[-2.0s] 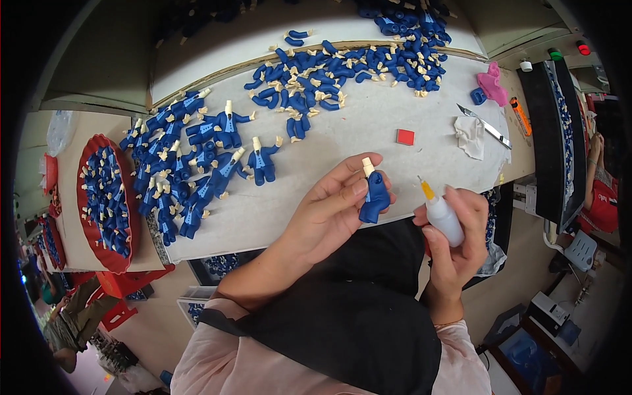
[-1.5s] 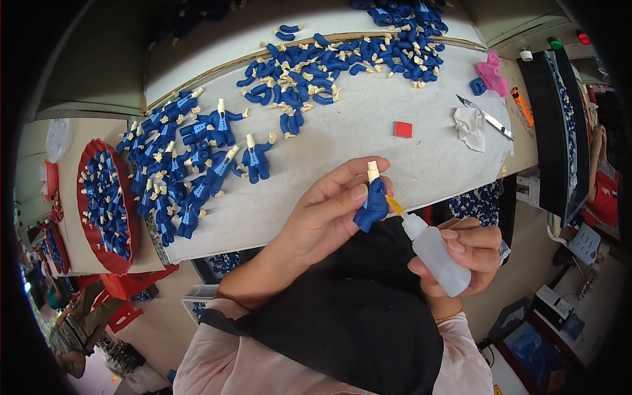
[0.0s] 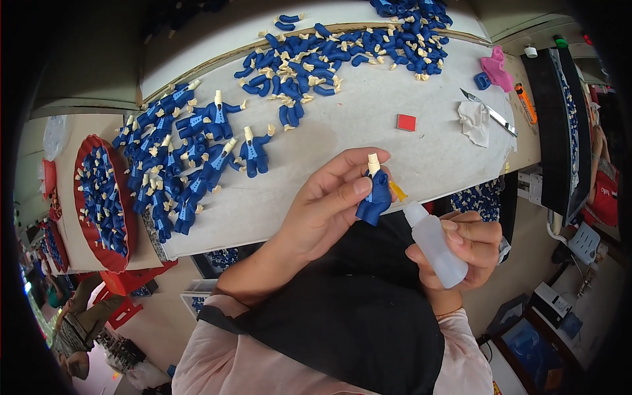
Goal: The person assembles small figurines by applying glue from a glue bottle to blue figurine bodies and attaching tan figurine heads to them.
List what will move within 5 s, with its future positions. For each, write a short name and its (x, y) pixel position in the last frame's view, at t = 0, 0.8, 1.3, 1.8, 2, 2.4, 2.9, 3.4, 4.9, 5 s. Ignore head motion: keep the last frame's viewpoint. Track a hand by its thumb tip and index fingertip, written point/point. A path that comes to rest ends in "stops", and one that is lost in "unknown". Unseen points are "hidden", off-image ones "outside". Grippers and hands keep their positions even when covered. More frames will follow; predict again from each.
blue figurine body: (375, 195) (371, 189) (368, 181) (320, 182) (330, 179) (351, 174) (341, 186) (333, 177) (383, 184) (384, 184)
glue bottle with yellow nozzle: (434, 247) (427, 244) (449, 239) (392, 65) (389, 67) (453, 143) (381, 98) (404, 135) (441, 213) (441, 213)
blue figurine arm: hidden hidden hidden hidden hidden (401, 130) hidden hidden (390, 103) (390, 103)
blue figurine arm: hidden hidden hidden hidden hidden hidden hidden (366, 124) (401, 180) (401, 180)
left hand: (365, 180)/(381, 151) (367, 182)/(382, 153) (363, 175)/(376, 146) (305, 175)/(322, 142) unknown
right hand: (398, 254)/(447, 236) (393, 253)/(440, 234) (413, 249)/(465, 226) (383, 69)/(383, 49) (380, 71)/(382, 56) (399, 143)/(408, 127) (363, 99)/(365, 86) (371, 136)/(373, 122) (408, 189)/(415, 182) (408, 190)/(415, 182)

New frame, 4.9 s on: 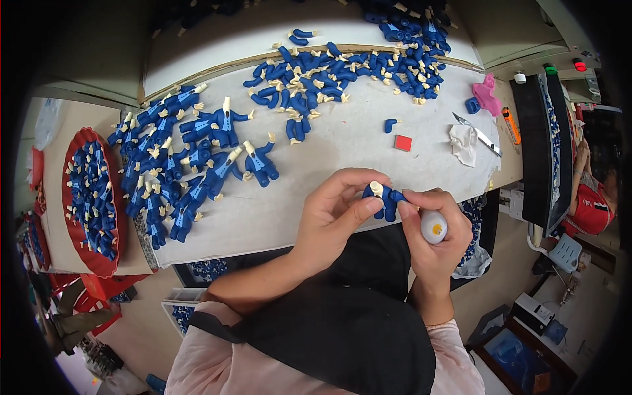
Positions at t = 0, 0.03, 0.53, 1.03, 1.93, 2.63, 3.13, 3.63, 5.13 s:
blue figurine body: (382, 199) (382, 200) (382, 199) (384, 199) (375, 198) (369, 188) (368, 185) (364, 187) (361, 190)
glue bottle with yellow nozzle: (433, 226) (433, 226) (430, 228) (426, 223) (417, 222) (411, 205) (410, 200) (405, 202) hidden
blue figurine arm: (398, 196) (398, 196) (398, 197) (396, 197) (388, 196) (382, 184) (381, 180) (379, 182) hidden
left hand: (376, 205)/(381, 178) (377, 205)/(382, 179) (376, 207)/(384, 186) (377, 206)/(386, 186) (370, 205)/(371, 187) (368, 189)/(366, 172) (367, 188)/(364, 171) (363, 189)/(361, 170) (361, 194)/(360, 175)
right hand: (404, 205)/(411, 198) (404, 205)/(411, 198) (403, 206)/(410, 201) (401, 207)/(406, 199) (390, 206)/(394, 199) (387, 201)/(392, 184) (386, 196)/(391, 182) (382, 198)/(387, 183) unknown

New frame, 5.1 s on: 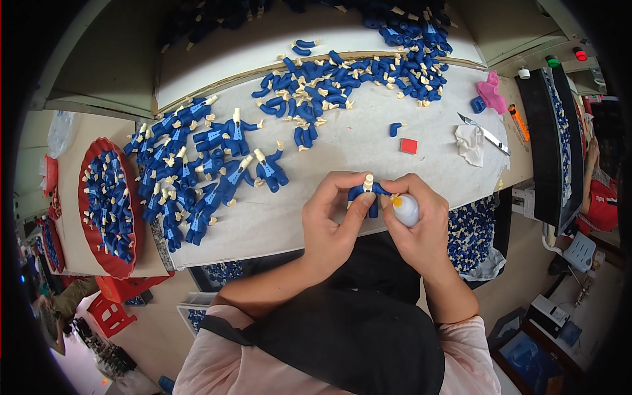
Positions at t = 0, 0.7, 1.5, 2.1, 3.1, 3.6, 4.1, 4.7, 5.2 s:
blue figurine body: (367, 194) (366, 188) (368, 192) (376, 193) (360, 175) (397, 170) (407, 186) (361, 205) (315, 226)
glue bottle with yellow nozzle: hidden (412, 207) (399, 240) (427, 218) (406, 195) (436, 180) (441, 198) (447, 210) (411, 181)
blue figurine arm: hidden (379, 188) (346, 190) (381, 188) (377, 174) hidden hidden hidden hidden
left hand: (368, 197)/(366, 179) (361, 190)/(354, 168) (337, 166)/(363, 167) (371, 201)/(364, 162) (358, 185)/(353, 159) (384, 186)/(384, 157) (400, 203)/(403, 175) (376, 193)/(381, 192) (323, 208)/(331, 211)

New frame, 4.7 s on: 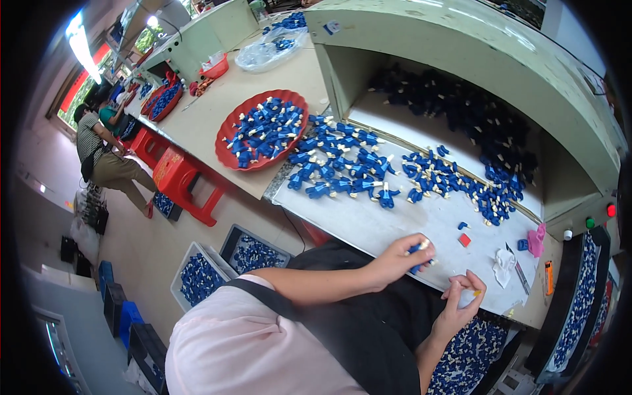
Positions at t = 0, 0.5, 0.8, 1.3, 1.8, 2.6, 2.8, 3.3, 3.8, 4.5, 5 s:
blue figurine body: (419, 256) (387, 246) (373, 230) (372, 227) (368, 218) (357, 212) (352, 212) (351, 214) (364, 189) hidden hidden
glue bottle with yellow nozzle: (466, 297) (454, 269) (451, 270) (446, 271) hidden hidden hidden (458, 275) (448, 290) (449, 284) (453, 286)
left hand: (432, 252)/(434, 257) (401, 237)/(401, 245) (390, 222)/(388, 227) (390, 220)/(389, 224) (382, 210)/(382, 216) (369, 202)/(371, 209) (364, 201)/(365, 208) (362, 216)/(360, 209) (361, 215)/(370, 203) (385, 194)/(394, 166) (409, 133)/(410, 114)
right hand: (454, 281)/(468, 273) (440, 261)/(444, 255) (437, 260)/(441, 254) (433, 264)/(438, 259) (434, 258)/(437, 253) (435, 255)/(439, 250) (439, 256)/(443, 251) (444, 263)/(448, 261) (434, 279)/(440, 274) (437, 272)/(443, 268) (441, 273)/(449, 267)

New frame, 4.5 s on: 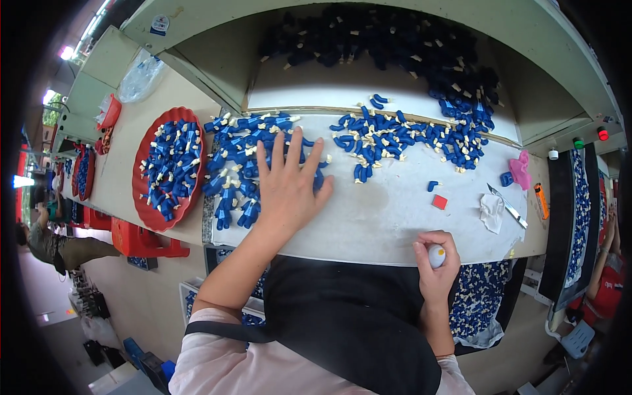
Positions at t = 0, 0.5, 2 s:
glue bottle with yellow nozzle: (436, 255) (441, 254) (442, 244)
left hand: (325, 179)/(322, 143) (326, 92)/(320, 68) (307, 38)/(299, 27)
right hand: (418, 245)/(423, 239) (422, 243)/(429, 236) (428, 233)/(434, 226)

